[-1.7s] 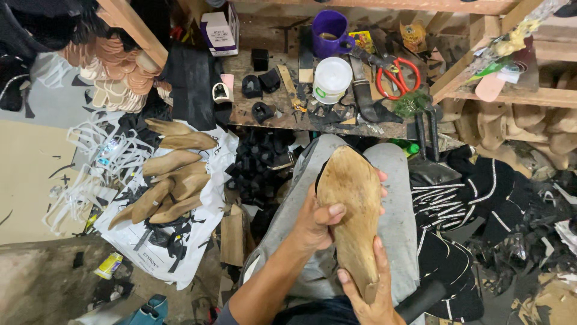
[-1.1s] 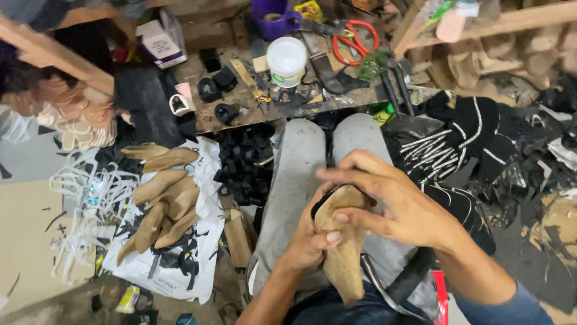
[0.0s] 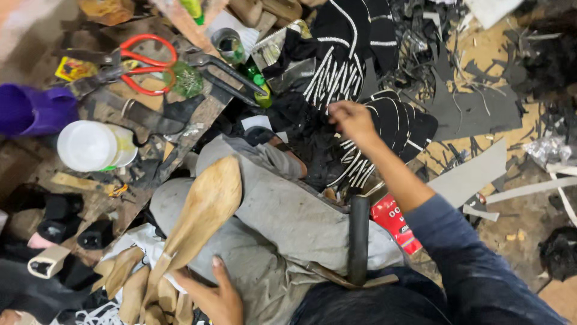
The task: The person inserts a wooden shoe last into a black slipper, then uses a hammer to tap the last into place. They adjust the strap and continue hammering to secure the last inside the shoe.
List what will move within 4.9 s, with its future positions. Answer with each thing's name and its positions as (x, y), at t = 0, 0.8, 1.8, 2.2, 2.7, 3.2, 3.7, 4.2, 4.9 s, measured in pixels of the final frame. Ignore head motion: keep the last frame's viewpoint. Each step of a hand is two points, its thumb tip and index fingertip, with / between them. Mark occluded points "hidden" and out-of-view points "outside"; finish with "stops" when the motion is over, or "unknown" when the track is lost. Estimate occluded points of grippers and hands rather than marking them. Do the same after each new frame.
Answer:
wooden shoe last: (198, 221) (195, 225) (215, 257) (254, 320) outside outside outside (279, 323) outside
black slipper upper with rhinestone strap: (383, 122) (367, 130) (468, 53) (299, 100) (234, 266) (254, 256) (263, 256) (251, 250) (268, 257)
left hand: (212, 263)/(164, 263) (210, 264)/(174, 258) (216, 306)/(175, 234) outside/(222, 320) outside outside outside outside outside
right hand: (332, 107)/(325, 109) (376, 133)/(383, 135) (510, 161)/(513, 123) (345, 158)/(332, 181) (252, 283)/(248, 281) (284, 270)/(280, 268) (297, 270)/(298, 268) (279, 276)/(279, 272) (290, 288)/(286, 288)

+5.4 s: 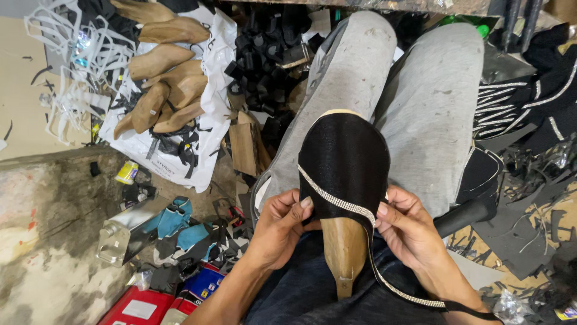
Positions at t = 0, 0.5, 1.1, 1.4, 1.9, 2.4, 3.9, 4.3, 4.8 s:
wooden shoe last: (343, 239) (308, 272) (312, 276) (320, 296) (346, 252) (482, 64) (403, 62) (393, 74) (399, 74)
black slipper upper with rhinestone strap: (343, 165) (300, 205) (306, 210) (309, 242) (363, 191) (500, 107) (435, 52) (415, 80) (420, 82)
left hand: (307, 201)/(312, 207) (303, 208)/(317, 204) (330, 205)/(341, 199) (365, 235)/(382, 228) (346, 205)/(357, 191) (424, 90)/(416, 74) (401, 83)/(423, 25) (392, 97)/(412, 14) (392, 96)/(424, 22)
right hand: (381, 205)/(377, 202) (359, 219)/(368, 215) (369, 227)/(369, 221) (365, 235)/(350, 222) (500, 186)/(502, 128) (576, 131)/outside (413, 73)/outside (422, 57)/(427, 53) (418, 68)/(421, 61)

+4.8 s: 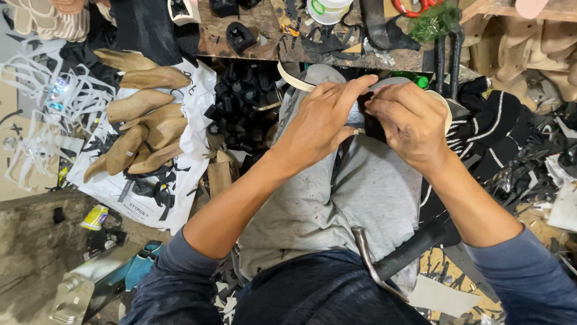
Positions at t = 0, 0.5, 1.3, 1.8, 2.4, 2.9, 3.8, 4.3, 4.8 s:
wooden shoe last: (357, 116) (357, 110) (356, 158) (353, 181) (316, 191) (326, 218) (353, 254) (357, 246) (334, 115)
black slipper upper with rhinestone strap: (374, 122) (375, 100) (360, 131) (333, 123) (304, 113) (319, 143) (362, 195) (375, 194) (344, 108)
left hand: (354, 133)/(371, 78) (357, 131)/(364, 93) (328, 173)/(332, 154) (330, 167)/(308, 128) (259, 134)/(329, 124) (276, 161)/(331, 148) (346, 182)/(344, 172) (355, 170)/(352, 151) (341, 102)/(320, 72)
right hand: (371, 111)/(373, 106) (374, 143)/(378, 117) (354, 191)/(368, 156) (337, 213)/(380, 163) (347, 228)/(363, 173) (382, 185)/(386, 154) (374, 167)/(377, 158) (385, 160)/(393, 158) (354, 155)/(363, 143)

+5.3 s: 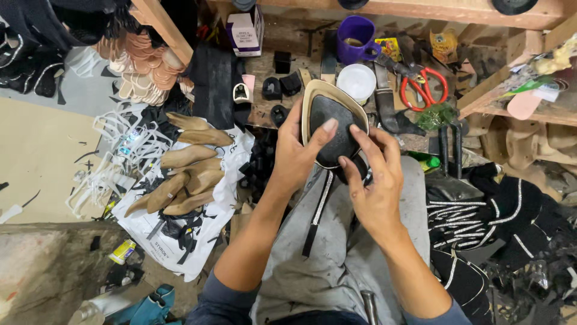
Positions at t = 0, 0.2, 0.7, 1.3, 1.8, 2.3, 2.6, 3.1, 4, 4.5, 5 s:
wooden shoe last: (334, 134) (335, 128) (323, 121) (299, 118) (300, 115) (305, 117) (326, 129) (352, 162) (369, 179) (349, 158) (359, 187)
black slipper upper with rhinestone strap: (334, 122) (333, 116) (325, 111) (285, 102) (285, 99) (292, 99) (323, 115) (354, 155) (370, 172) (357, 150) (367, 179)
black metal pincers: (450, 144) (450, 144) (450, 144) (450, 144) (449, 136) (461, 137) (435, 170) (418, 230) (413, 214) (369, 176) (386, 219)
left hand: (332, 121)/(324, 93) (335, 117)/(325, 94) (328, 113)/(319, 92) (279, 88)/(277, 80) (283, 84)/(279, 77) (291, 87)/(285, 74) (328, 110)/(321, 85) (367, 166)/(363, 131) (381, 185)/(389, 148) (360, 160)/(370, 122) (357, 185)/(389, 155)
right hand: (342, 163)/(355, 132) (342, 156)/(353, 123) (332, 150)/(342, 116) (419, 200)/(421, 189) (440, 165)/(456, 141) (447, 168)/(459, 155) (411, 176)/(428, 175) (408, 235)/(396, 226) (395, 217)/(405, 210) (358, 183)/(371, 177) (367, 217)/(385, 206)

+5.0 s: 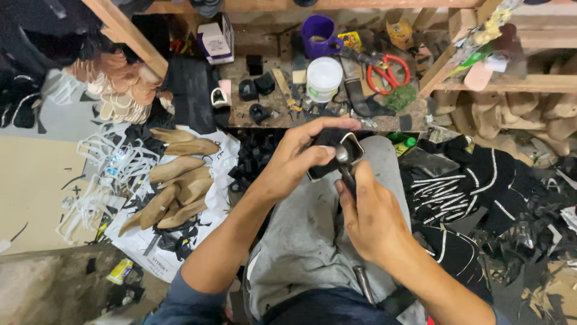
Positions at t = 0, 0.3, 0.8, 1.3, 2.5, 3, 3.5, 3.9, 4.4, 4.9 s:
wooden shoe last: (328, 157) (322, 166) (350, 190) (345, 208) (365, 202) (325, 202) (305, 180) (303, 172) (299, 76) (351, 157)
black slipper upper with rhinestone strap: (334, 149) (329, 159) (353, 177) (347, 196) (331, 136) (316, 139) (283, 131) (265, 128) (307, 80) (381, 161)
black metal pincers: (347, 173) (341, 178) (422, 190) (410, 173) (300, 259) (300, 259) (300, 259) (300, 259) (300, 259) (403, 210)
left hand: (326, 156)/(349, 125) (324, 149)/(347, 126) (351, 157)/(355, 108) (348, 194)/(350, 170) (296, 143)/(344, 130) (273, 161)/(347, 156) (258, 151)/(311, 148) (259, 147)/(296, 142) (320, 131)/(282, 79) (380, 174)/(377, 140)
right hand: (340, 185)/(354, 172) (337, 191)/(349, 180) (398, 201)/(399, 198) (388, 197)/(388, 197) (364, 253)/(373, 216) (315, 258)/(341, 211) (360, 214)/(369, 195) (347, 219)/(348, 207) (345, 269)/(347, 245) (369, 239)/(370, 235)

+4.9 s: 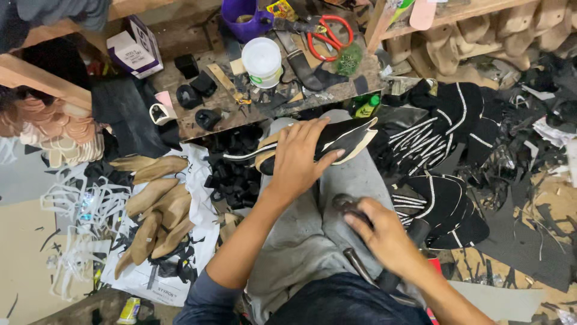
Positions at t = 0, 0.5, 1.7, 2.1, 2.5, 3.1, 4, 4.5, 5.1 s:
wooden shoe last: (307, 144) (293, 145) (321, 140) (329, 111) (303, 138) (307, 141) (321, 136) (324, 150) (288, 169)
black slipper upper with rhinestone strap: (338, 140) (348, 140) (362, 134) (293, 114) (284, 169) (291, 175) (298, 169) (300, 185) (260, 123)
black metal pincers: (353, 212) (377, 167) (420, 145) (393, 181) (311, 223) (292, 213) (312, 195) (314, 265) (314, 265)
left hand: (341, 155)/(328, 119) (337, 161)/(342, 130) (356, 152)/(362, 116) (299, 133)/(256, 101) (274, 187)/(261, 165) (277, 190)/(271, 171) (291, 190)/(278, 157) (276, 205)/(283, 181) (241, 153)/(297, 142)
right hand: (350, 221)/(351, 216) (363, 189)/(359, 179) (376, 156)/(374, 157) (375, 172)/(365, 173) (311, 224)/(311, 217) (300, 218)/(310, 213) (314, 207)/(320, 198) (356, 186)/(367, 158) (333, 192)/(330, 179)

